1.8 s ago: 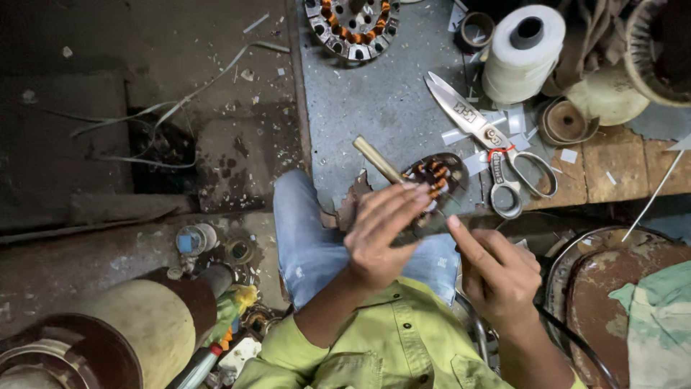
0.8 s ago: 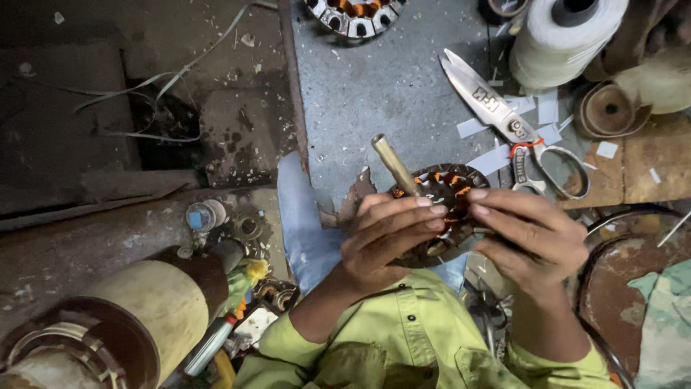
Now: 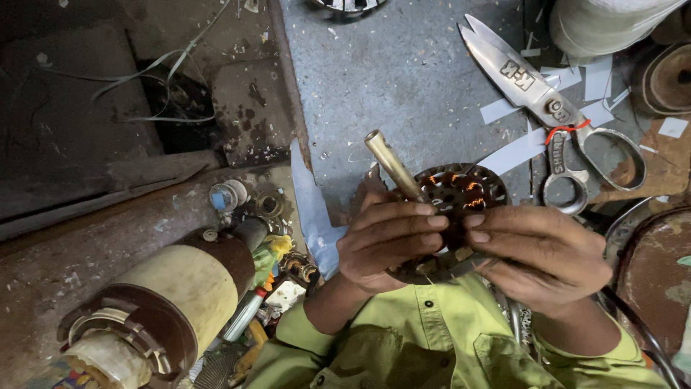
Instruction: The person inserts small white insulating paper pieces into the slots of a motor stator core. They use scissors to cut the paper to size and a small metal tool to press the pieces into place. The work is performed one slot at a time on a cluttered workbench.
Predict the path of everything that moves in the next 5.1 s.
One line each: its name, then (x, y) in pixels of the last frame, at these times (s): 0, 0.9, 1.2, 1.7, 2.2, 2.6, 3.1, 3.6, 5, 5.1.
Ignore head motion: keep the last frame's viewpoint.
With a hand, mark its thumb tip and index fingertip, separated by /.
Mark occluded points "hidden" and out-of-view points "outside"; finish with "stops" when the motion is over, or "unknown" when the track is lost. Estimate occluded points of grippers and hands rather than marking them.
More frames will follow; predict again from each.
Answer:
stator core with copper coils and metal shaft: (445, 221) (447, 210) (434, 196) (423, 158) stops
large steel scissors: (555, 110) (555, 110) (555, 110) (555, 110) (575, 113) (640, 153) (508, 264) (494, 243) (561, 165) (561, 165)
long white paper strip: (524, 149) (524, 149) (524, 149) (524, 149) (546, 168) (568, 223) (524, 211) (600, 179) stops
small white paper piece: hidden hidden (456, 239) outside outside stops
small white paper piece: hidden hidden hidden hidden hidden hidden hidden (471, 204) (492, 239) (495, 240)
left hand: (442, 258)/(434, 237) (460, 261)/(440, 210) (445, 230)/(426, 185) (469, 237)/(499, 225) (495, 214)/(506, 195) (470, 229)/(478, 208) (476, 216)/(470, 182) (469, 211)/(469, 183) (477, 249)/(485, 220) (491, 256)/(499, 234)
right hand: (467, 254)/(484, 226) (462, 242)/(476, 233) (470, 250)/(501, 247) (657, 166)/(676, 133) (607, 218)/(628, 162) (663, 250)/outside (489, 321)/(511, 249) (478, 286)/(488, 240) (557, 221)/(572, 177) (517, 245)/(527, 225)

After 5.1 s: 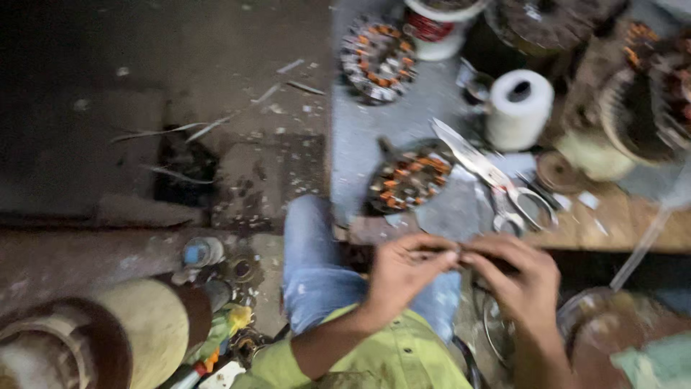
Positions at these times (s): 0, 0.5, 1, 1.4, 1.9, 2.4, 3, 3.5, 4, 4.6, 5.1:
stator core with copper coils and metal shaft: (410, 178) (410, 178) (410, 178) (410, 178) (410, 178) (410, 178) (410, 178) (417, 186) (425, 222) stops
small white paper piece: (458, 253) (470, 262) (464, 274) (454, 263) (457, 282) (452, 285) (454, 278) (494, 266) (452, 241) (447, 237) (443, 232)
left hand: (456, 258)/(461, 244) (449, 277)/(452, 266) (452, 274)/(452, 268) (445, 281)/(443, 259) (442, 292)/(445, 280) (437, 293)/(442, 283) (447, 285)/(451, 274) (423, 191)/(413, 165) (426, 243)/(429, 207) (428, 247)/(427, 208) (425, 239)/(426, 210)
right hand: (472, 261)/(478, 246) (485, 262)/(480, 252) (469, 280)/(470, 263) (470, 277)/(463, 260) (471, 278)/(469, 268) (465, 282)/(466, 272) (465, 281)/(464, 271) (497, 269)/(503, 251) (464, 249)/(465, 244) (455, 249)/(454, 238) (451, 243)/(452, 234)

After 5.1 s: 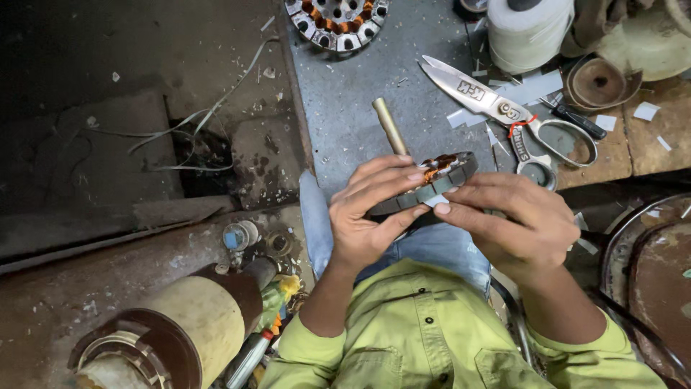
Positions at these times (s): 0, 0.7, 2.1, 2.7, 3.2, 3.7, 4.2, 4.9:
stator core with copper coils and metal shaft: (421, 186) (412, 186) (419, 191) (421, 198) (431, 199) (434, 206) (427, 205) (428, 197)
left hand: (424, 208)/(414, 177) (420, 204)/(413, 173) (435, 232)/(424, 204) (440, 233)/(427, 195) (444, 227)/(436, 188) (448, 220)/(434, 189) (445, 205)/(428, 174) (446, 202)/(429, 170)
right hand: (450, 211)/(445, 203) (431, 204)/(429, 194) (438, 216)/(447, 199) (438, 220)/(442, 190) (439, 216)/(452, 180) (562, 137)/(557, 107) (571, 127)/(552, 100) (575, 126)/(561, 87)

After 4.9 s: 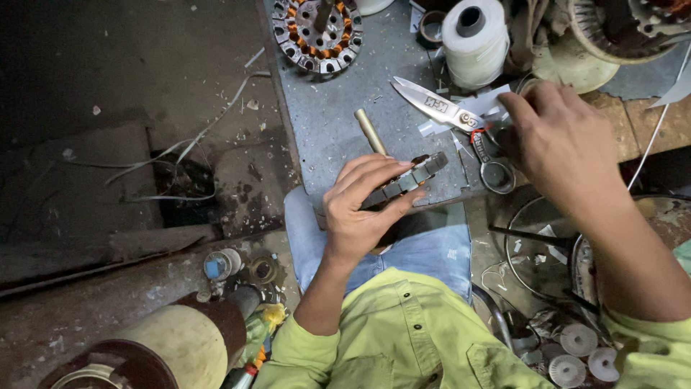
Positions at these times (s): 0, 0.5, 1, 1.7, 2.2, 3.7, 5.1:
stator core with copper coils and metal shaft: (402, 182) (400, 181) (396, 184) (403, 190) (399, 194) (391, 189) (389, 176)
black-handled screwdriver: hidden hidden hidden hidden hidden (496, 182) (521, 183)
left hand: (419, 194)/(403, 164) (414, 193)/(400, 165) (408, 195)/(397, 166) (402, 213)/(396, 183) (401, 214)/(399, 182) (404, 207)/(390, 169) (395, 188)/(383, 160)
right hand: (523, 128)/(509, 96) (476, 203)/(458, 185) (464, 204)/(429, 185) (447, 235)/(432, 210) (453, 228)/(434, 212) (446, 180)/(488, 173) (489, 172)/(520, 167)

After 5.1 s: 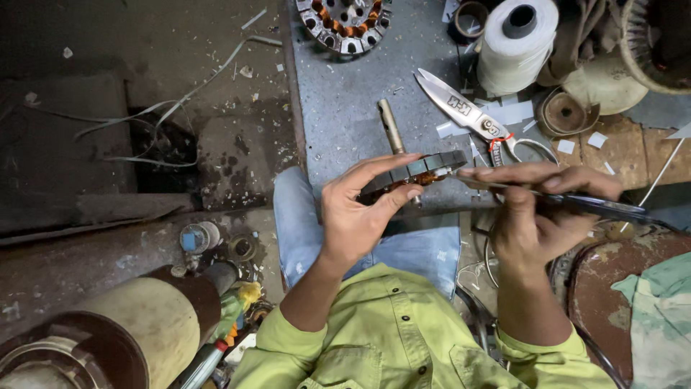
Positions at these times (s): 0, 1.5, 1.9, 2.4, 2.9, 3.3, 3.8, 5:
stator core with copper coils and metal shaft: (412, 175) (408, 211) (404, 224) (401, 222) (396, 208) (386, 200) (388, 202) (395, 208)
black-handled screwdriver: (545, 198) (542, 120) (542, 120) (542, 120) (542, 120) (526, 118) hidden hidden
left hand: (418, 188)/(409, 157) (420, 240)/(402, 193) (408, 252)/(404, 228) (407, 254)/(400, 225) (407, 247)/(394, 206) (398, 219)/(383, 180) (398, 215)/(388, 185) (410, 237)/(397, 201)
right hand: (521, 184)/(553, 182) (423, 228)/(436, 198) (425, 246)/(441, 237) (415, 246)/(433, 235) (472, 189)/(477, 163) (539, 143)/(540, 105) (462, 232)/(440, 208) (454, 243)/(431, 223)

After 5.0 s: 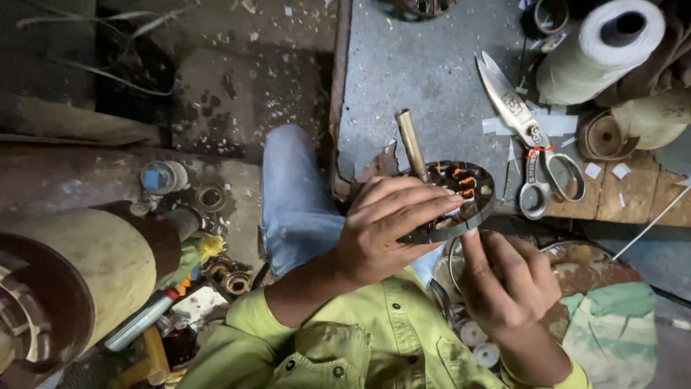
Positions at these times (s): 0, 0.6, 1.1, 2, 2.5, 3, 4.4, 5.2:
stator core with copper coils and metal shaft: (441, 203) (443, 208) (440, 203) (431, 124) (433, 117) stops
large steel scissors: (532, 133) (532, 133) (532, 133) (536, 142) (548, 122) (530, 199) (463, 242) (439, 243)
long white paper strip: (553, 125) (553, 125) (553, 125) (553, 125) (534, 153) (515, 181) (539, 171) (539, 171)
small white paper piece: hidden hidden hidden hidden hidden hidden (489, 181) (471, 186)
left hand: (446, 236)/(453, 197) (458, 236)/(460, 199) (454, 233)/(463, 200) (461, 130)/(453, 86) (479, 220)/(500, 199) (454, 223)/(489, 202) (486, 191)/(495, 159) (472, 195)/(472, 158)
right hand: (483, 249)/(470, 226) (473, 264)/(475, 233) (477, 269)/(483, 232) (562, 217)/(572, 148) (537, 179)/(585, 129) (515, 222)/(543, 195) (437, 272)/(450, 255) (417, 270)/(442, 229)

